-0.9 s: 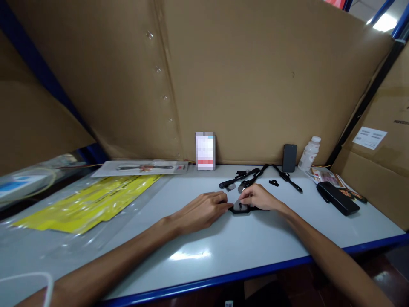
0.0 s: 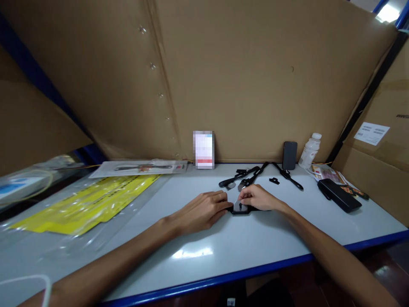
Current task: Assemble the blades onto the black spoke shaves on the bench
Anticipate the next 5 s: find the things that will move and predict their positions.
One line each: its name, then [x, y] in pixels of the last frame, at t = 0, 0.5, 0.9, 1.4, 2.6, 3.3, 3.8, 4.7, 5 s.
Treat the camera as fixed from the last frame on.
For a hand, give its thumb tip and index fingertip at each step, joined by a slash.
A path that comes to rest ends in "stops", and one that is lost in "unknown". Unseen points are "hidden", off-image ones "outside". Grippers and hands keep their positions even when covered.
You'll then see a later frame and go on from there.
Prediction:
small black cap plate: [274, 180] [274, 180] [274, 180] [274, 180] [241, 209] stops
small silver thumbscrew: [256, 188] [256, 188] [256, 188] [256, 188] hidden [256, 187] [259, 186] [229, 193] [230, 194]
left hand: [226, 208]/[234, 208] [226, 209]/[233, 210] [226, 209]/[233, 210] [225, 208]/[232, 211] [225, 212]/[232, 211] [225, 210]/[232, 210] [226, 210]/[233, 209] [226, 194]/[227, 203] [227, 196]/[228, 201]
right hand: [242, 202]/[238, 205] [242, 204]/[238, 205] [242, 204]/[237, 206] [276, 171]/[271, 171] [242, 205]/[241, 206] [258, 190]/[251, 186] [262, 189]/[256, 190] [229, 195]/[232, 195] [231, 191]/[235, 193]

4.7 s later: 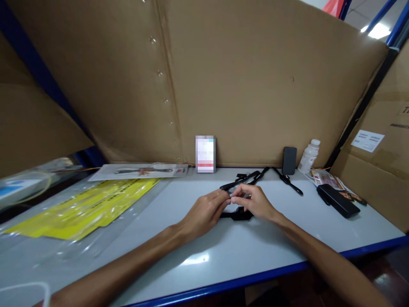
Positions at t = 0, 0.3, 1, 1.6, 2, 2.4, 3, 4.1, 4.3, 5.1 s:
small silver thumbscrew: [231, 198] [231, 198] [238, 208] hidden hidden hidden hidden [240, 208] stops
left hand: [227, 199]/[228, 207] [229, 201]/[229, 206] [233, 219]/[237, 210] [233, 217]/[238, 210] [233, 216]/[238, 211] [233, 216]/[238, 210] [233, 215]/[237, 210] [232, 217]/[239, 207] stops
right hand: [230, 200]/[233, 200] [232, 196]/[237, 197] [240, 208]/[240, 210] [241, 208]/[239, 210] [240, 208]/[242, 208] [241, 204]/[242, 209] [240, 206]/[236, 206] [244, 208]/[241, 209] [243, 207]/[244, 209] [241, 204]/[240, 206]

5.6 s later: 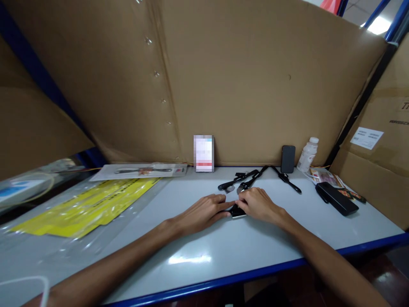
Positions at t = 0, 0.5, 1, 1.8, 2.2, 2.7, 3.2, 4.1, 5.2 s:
left hand: [231, 212]/[237, 206] [230, 212]/[235, 207] [230, 212]/[235, 207] [230, 212]/[235, 206] [229, 212]/[234, 207] [229, 212]/[234, 207] [229, 212]/[234, 207] [228, 211]/[226, 211] [229, 212]/[235, 207]
right hand: [238, 201]/[241, 207] [236, 205]/[237, 205] [238, 202]/[238, 205] [237, 199]/[242, 210] [238, 196]/[245, 208] [237, 192]/[244, 205] [237, 193]/[246, 206] [254, 208]/[251, 214] [254, 208]/[248, 212]

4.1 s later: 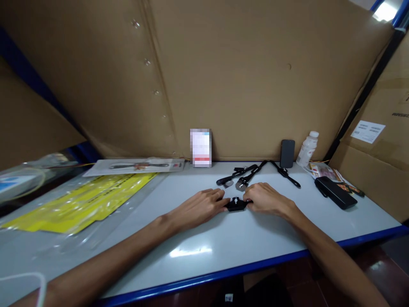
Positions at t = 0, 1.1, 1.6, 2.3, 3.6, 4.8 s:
black spokeshave: [236, 205] [236, 205] [236, 207] [236, 205] [238, 203] [284, 185]
small black cap plate: [236, 203] [236, 203] [236, 205] [236, 204] [237, 202] [284, 184]
left hand: [226, 206]/[225, 206] [227, 206]/[233, 201] [227, 207]/[233, 202] [226, 206]/[231, 204] [227, 205]/[231, 203] [223, 193]/[228, 193]
right hand: [252, 202]/[250, 208] [253, 203]/[246, 207] [249, 205]/[241, 204] [236, 203]/[235, 202] [249, 206]/[245, 203] [289, 171]/[294, 170]

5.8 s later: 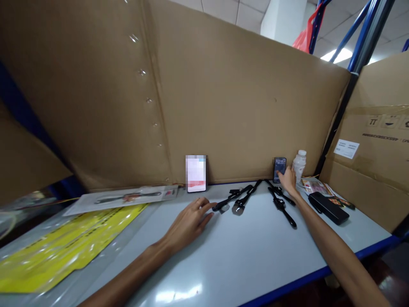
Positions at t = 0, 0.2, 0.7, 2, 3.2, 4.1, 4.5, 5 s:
black spokeshave: [248, 195] [248, 195] [253, 194] [261, 201] [235, 237] stops
slotted steel blade: [238, 210] [238, 210] [238, 210] [238, 210] [236, 210] [251, 200] [250, 202] [250, 205]
left hand: [211, 212]/[217, 206] [210, 211]/[215, 205] [211, 214]/[217, 208] [216, 218]/[223, 213] [224, 243]/[226, 240] [221, 239]/[227, 238] stops
right hand: [278, 172]/[285, 167] [269, 173]/[268, 169] [256, 206]/[245, 206] [260, 199]/[262, 202] [234, 215]/[237, 206] [247, 197]/[252, 198] [248, 201]/[252, 197] [249, 201]/[248, 199]

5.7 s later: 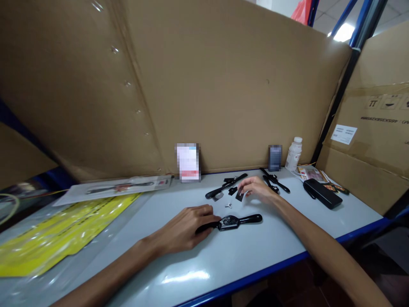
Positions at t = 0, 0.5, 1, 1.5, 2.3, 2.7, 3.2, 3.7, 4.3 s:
slotted steel blade: [241, 195] [222, 209] [221, 200] [230, 213] [229, 219] stops
small black cap plate: [233, 191] [233, 191] [233, 191] [233, 191] [233, 191] [233, 191] [232, 190] [239, 197] [248, 198]
left hand: [211, 225]/[222, 223] [220, 211]/[211, 221] [216, 209]/[211, 215] [213, 225]/[215, 228] [212, 225]/[215, 228] [213, 227]/[218, 226] stops
right hand: [242, 192]/[238, 190] [229, 206]/[223, 206] [226, 198]/[228, 197] [235, 210]/[233, 207] [231, 215]/[233, 215] [234, 216]/[234, 216] [241, 193]/[236, 190] [238, 197]/[241, 194] [248, 202]/[244, 196]

